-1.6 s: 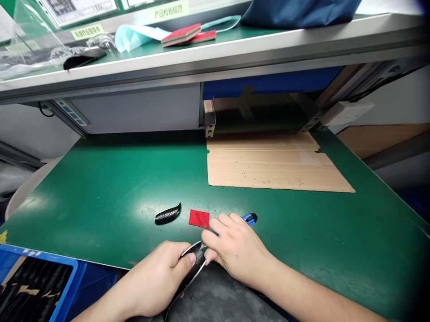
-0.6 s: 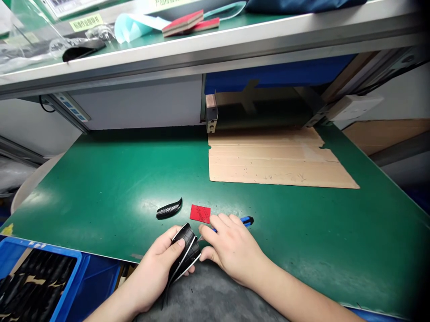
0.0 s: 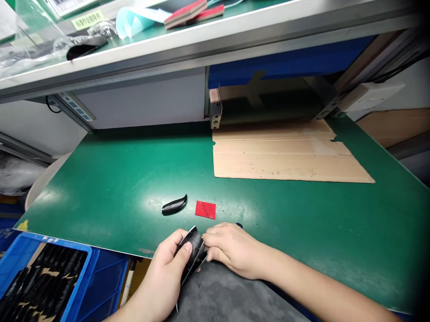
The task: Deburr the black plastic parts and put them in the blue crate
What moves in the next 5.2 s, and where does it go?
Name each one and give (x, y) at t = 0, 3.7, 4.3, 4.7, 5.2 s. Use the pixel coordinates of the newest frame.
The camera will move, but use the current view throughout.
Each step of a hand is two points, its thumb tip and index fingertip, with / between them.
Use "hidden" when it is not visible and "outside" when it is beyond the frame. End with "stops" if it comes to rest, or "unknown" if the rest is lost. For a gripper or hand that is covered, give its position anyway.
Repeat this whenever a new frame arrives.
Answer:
black curved plastic part: (191, 253) (232, 226) (212, 235) (214, 235) (215, 238)
blue utility knife: (232, 228) (283, 249) (287, 231) (281, 230) (249, 232)
left hand: (195, 240)/(198, 250) (237, 228)/(221, 205) (216, 250)/(207, 220) (218, 250)/(210, 224) (215, 251)/(202, 223)
right hand: (202, 256)/(213, 252) (265, 283)/(262, 239) (229, 252)/(243, 242) (226, 246)/(242, 244) (256, 258)/(240, 240)

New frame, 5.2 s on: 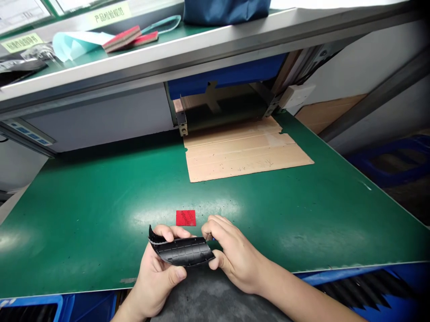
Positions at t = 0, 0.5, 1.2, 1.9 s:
black curved plastic part: (181, 250) (172, 235) (156, 254) (162, 251)
blue utility knife: (211, 236) (213, 240) (213, 233) (222, 228)
left hand: (181, 266)/(169, 238) (177, 246)/(172, 226) (164, 275)/(149, 238) (169, 271)/(155, 237)
right hand: (213, 264)/(207, 245) (196, 255)/(201, 241) (182, 279)/(181, 244) (187, 269)/(194, 245)

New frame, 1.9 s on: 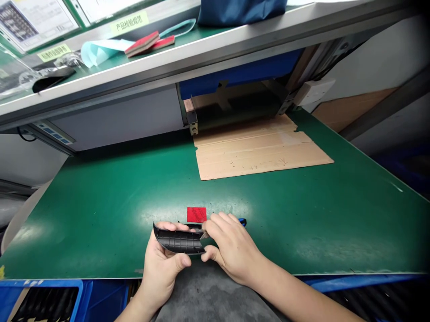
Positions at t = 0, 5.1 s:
black curved plastic part: (179, 241) (165, 301)
blue utility knife: (236, 223) (217, 229)
left hand: (187, 259)/(171, 228) (168, 303)/(169, 304)
right hand: (204, 258)/(208, 239) (199, 225)/(212, 217)

